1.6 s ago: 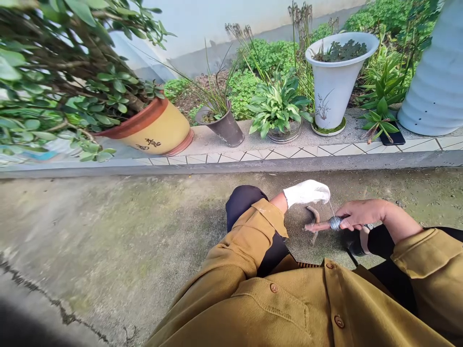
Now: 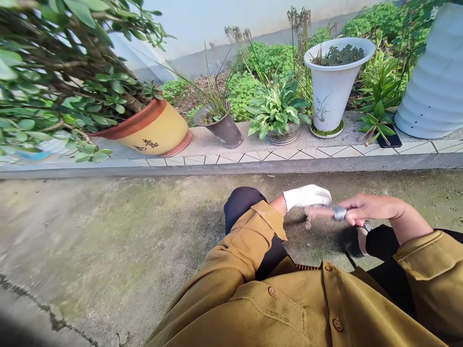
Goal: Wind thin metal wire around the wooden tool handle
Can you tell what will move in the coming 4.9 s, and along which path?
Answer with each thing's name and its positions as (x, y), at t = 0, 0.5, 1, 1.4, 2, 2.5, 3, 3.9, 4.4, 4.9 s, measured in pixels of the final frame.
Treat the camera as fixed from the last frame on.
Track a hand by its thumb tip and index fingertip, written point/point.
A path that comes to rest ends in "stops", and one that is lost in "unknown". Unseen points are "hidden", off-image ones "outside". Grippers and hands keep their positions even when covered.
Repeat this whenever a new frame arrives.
straight wooden tool handle: (344, 213) (347, 188) (356, 188) (346, 191) (353, 183) (348, 197) (344, 193) (344, 206) (355, 184) (339, 219)
thin silver metal wire: (339, 213) (341, 185) (350, 186) (341, 189) (345, 175) (343, 195) (339, 192) (338, 206) (346, 173) (334, 219)
curved wooden stick: (308, 222) (314, 219) (311, 210) (318, 221) (304, 212) (311, 206) (314, 214) (310, 218) (311, 215) (312, 212)
left hand: (332, 201)/(327, 204) (328, 206)/(327, 209) (329, 189)/(327, 194) (330, 207)/(327, 209) (332, 204)/(329, 207) (325, 193)/(322, 196) (331, 206)/(327, 208) (329, 207)/(325, 210) (333, 198)/(330, 203) (329, 198)/(327, 202)
right hand: (345, 221)/(347, 225) (343, 189)/(347, 189) (352, 190)/(352, 196) (342, 194)/(346, 196) (345, 176)/(348, 186) (345, 201)/(343, 207) (339, 196)/(343, 199) (340, 210)/(345, 212) (344, 178)/(347, 187) (342, 214)/(343, 217)

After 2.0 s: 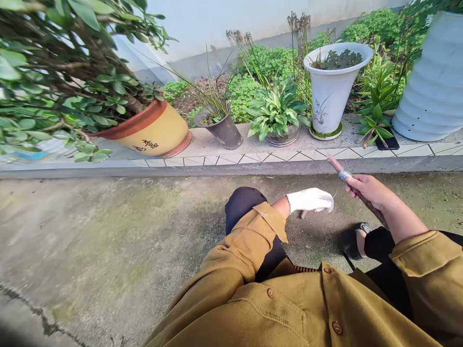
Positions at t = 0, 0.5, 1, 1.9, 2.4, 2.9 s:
straight wooden tool handle: (352, 184) (347, 198) (343, 195) (343, 208) (354, 185) (338, 220)
thin silver metal wire: (344, 176) (342, 196) (338, 193) (337, 207) (345, 174) (333, 220)
curved wooden stick: (304, 213) (310, 207) (313, 215) (309, 219) (310, 216) (311, 213)
left hand: (331, 205)/(328, 208) (325, 194)/(322, 197) (330, 207)/(326, 210) (328, 208)/(324, 211) (332, 199)/(330, 205) (329, 199)/(326, 203)
right hand: (344, 177)/(347, 187) (344, 201)/(342, 208) (338, 197)/(342, 201) (340, 211)/(345, 213) (343, 179)/(346, 188) (341, 215)/(342, 218)

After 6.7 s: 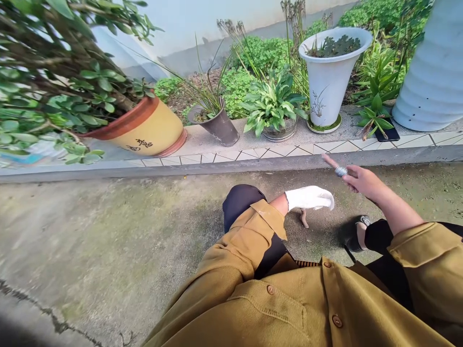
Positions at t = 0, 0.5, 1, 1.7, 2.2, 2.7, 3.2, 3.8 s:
straight wooden tool handle: (347, 176) (350, 191) (341, 195) (356, 176) (335, 213) (354, 174) (336, 211) (338, 209)
thin silver metal wire: (341, 172) (344, 189) (335, 195) (350, 171) (329, 214) (348, 170) (329, 213) (332, 210)
curved wooden stick: (304, 218) (310, 210) (312, 214) (312, 216) (301, 217) (305, 217) (304, 220) (315, 219)
left hand: (328, 201)/(328, 205) (327, 190)/(327, 194) (327, 205)/(325, 208) (325, 203)/(324, 206) (324, 195)/(321, 198) (331, 200)/(331, 205) (329, 198)/(329, 200) (324, 194)/(322, 198)
right hand: (340, 176)/(340, 174) (347, 196)/(345, 199) (338, 202)/(339, 200) (350, 180)/(350, 179) (340, 222)/(338, 223) (349, 179)/(352, 185) (339, 219)/(341, 220) (339, 215)/(345, 218)

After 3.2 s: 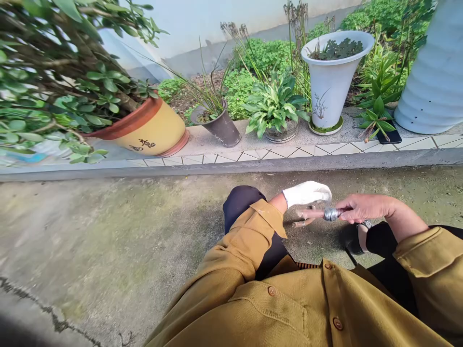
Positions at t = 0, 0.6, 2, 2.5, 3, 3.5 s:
straight wooden tool handle: (338, 213) (340, 210) (347, 183) (344, 196) (344, 185) (339, 213)
thin silver metal wire: (331, 214) (333, 211) (342, 180) (338, 195) (337, 180) (332, 215)
curved wooden stick: (305, 222) (317, 221) (306, 217) stops
right hand: (341, 221)/(343, 222) (341, 217)/(347, 219) (345, 190)/(348, 197) (345, 200)/(349, 203) (343, 191)/(344, 198) (342, 222)/(349, 222)

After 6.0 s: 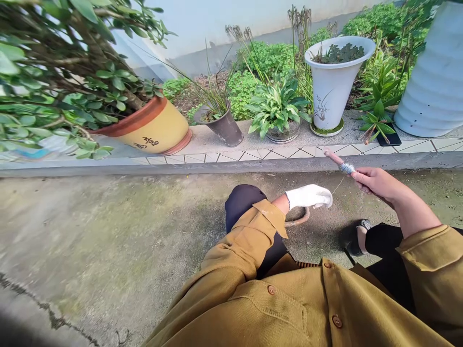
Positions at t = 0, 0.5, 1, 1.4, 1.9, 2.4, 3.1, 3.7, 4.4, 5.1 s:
straight wooden tool handle: (353, 173) (335, 229) (345, 186) (332, 227) (338, 189) (334, 231) (341, 209) (345, 177) (338, 188) (344, 186)
thin silver metal wire: (347, 169) (326, 231) (339, 184) (327, 231) (332, 186) (329, 234) (336, 212) (339, 172) (332, 185) (338, 183)
curved wooden stick: (301, 220) (306, 229) (305, 228) (308, 220) (311, 236) (312, 239) (312, 221) (316, 232) (308, 219) (307, 224)
left hand: (327, 202)/(325, 204) (330, 207)/(327, 209) (324, 217)/(324, 221) (317, 202)/(320, 206) (323, 209)/(323, 214) (327, 215)/(324, 216) (322, 199)/(320, 203) (329, 208)/(329, 213) (319, 194)/(321, 198) (324, 201)/(325, 206)
right hand: (349, 177)/(350, 185) (339, 235)/(342, 233) (343, 190)/(346, 191) (333, 236)/(339, 237) (335, 192)/(343, 199) (338, 238)/(345, 237) (341, 217)/(345, 218) (341, 178)/(344, 185) (337, 195)/(337, 200) (342, 192)/(340, 198)

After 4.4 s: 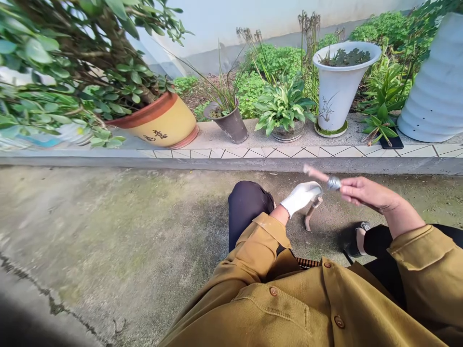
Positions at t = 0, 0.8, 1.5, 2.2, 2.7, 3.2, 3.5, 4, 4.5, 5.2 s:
straight wooden tool handle: (340, 186) (345, 184) (335, 220) (341, 214) (350, 176) (336, 221) (343, 218) (349, 179) (335, 183) (333, 211)
thin silver metal wire: (333, 183) (339, 181) (328, 222) (335, 217) (344, 172) (329, 223) (338, 221) (343, 176) (328, 181) (326, 213)
curved wooden stick: (309, 216) (308, 220) (307, 215) (315, 226) (310, 228) (306, 217) (306, 220) (314, 232) (310, 229) (298, 212)
left hand: (321, 192)/(322, 196) (326, 198)/(326, 203) (323, 196)/(323, 200) (323, 197)/(323, 201) (330, 208)/(327, 212) (323, 196)/(321, 202) (322, 194)/(321, 200) (331, 208)/(330, 213) (316, 185)/(316, 190) (312, 182)/(311, 188)
right hand: (339, 191)/(338, 197) (344, 189)/(341, 196) (339, 224)/(342, 226) (341, 221)/(348, 223) (346, 178)/(349, 186) (336, 226)/(342, 226) (344, 228)/(353, 228) (345, 183)/(348, 187) (332, 191)/(331, 196) (334, 217)/(337, 220)

